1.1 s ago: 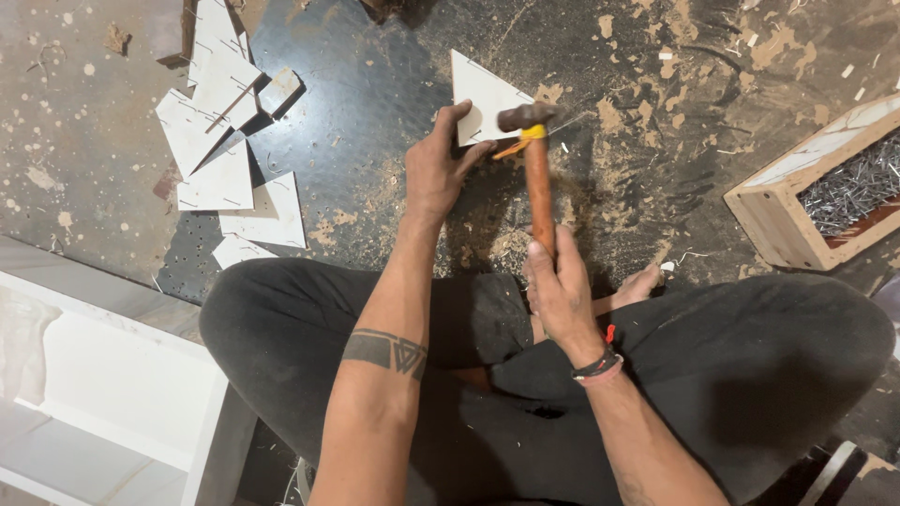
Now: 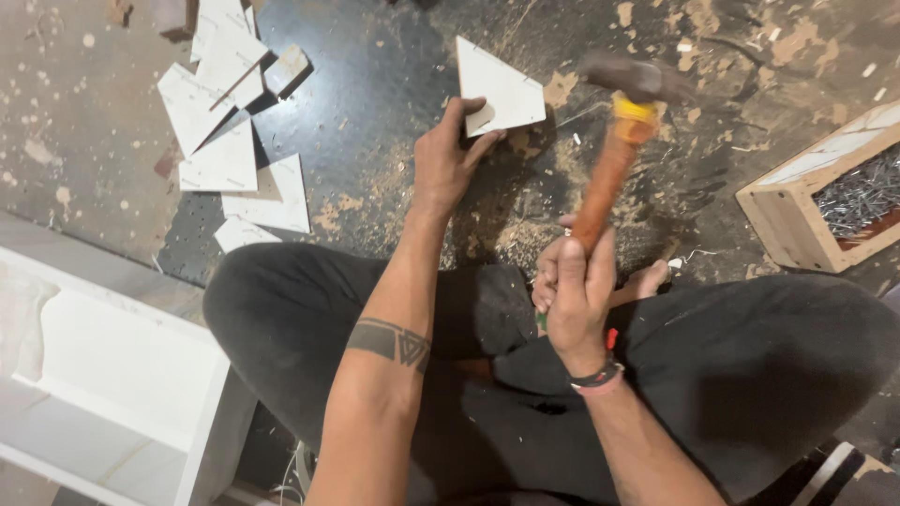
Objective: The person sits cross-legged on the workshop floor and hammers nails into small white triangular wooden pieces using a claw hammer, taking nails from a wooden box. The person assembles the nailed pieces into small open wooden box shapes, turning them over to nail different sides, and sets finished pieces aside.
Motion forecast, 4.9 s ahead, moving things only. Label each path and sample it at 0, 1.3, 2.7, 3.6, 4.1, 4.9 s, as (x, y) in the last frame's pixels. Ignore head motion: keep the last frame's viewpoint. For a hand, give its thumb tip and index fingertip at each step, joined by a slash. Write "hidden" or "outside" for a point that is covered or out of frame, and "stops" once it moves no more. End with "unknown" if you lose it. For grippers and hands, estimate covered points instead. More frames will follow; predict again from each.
hammer with orange wooden handle: (602, 190) (535, 183) (520, 195) (640, 168) stops
white trapezoid wooden box assembly: (496, 93) (486, 93) (488, 94) (542, 220) (550, 160) (584, 137)
brown laminated wooden piece: hidden hidden hidden outside outside (500, 134)
left hand: (499, 135)/(475, 106) (492, 142)/(482, 122) (490, 147)/(483, 130) (512, 145)/(527, 140) outside (482, 149)/(476, 119)
right hand: (567, 238)/(557, 223) (541, 226)/(538, 234) (529, 236)/(530, 239) (591, 196)/(585, 181) (569, 199)/(578, 191) (602, 174)/(606, 167)

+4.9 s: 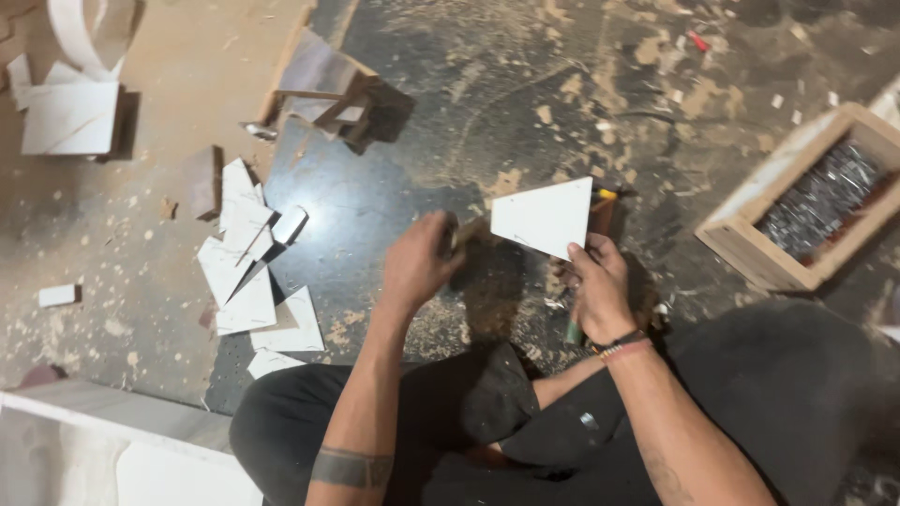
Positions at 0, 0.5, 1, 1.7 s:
brown laminated wooden piece: (463, 239) (473, 236) (480, 251) (479, 289)
left hand: (457, 251)/(447, 228) (469, 247)/(454, 217) (481, 242)/(468, 211) (484, 257)/(463, 230)

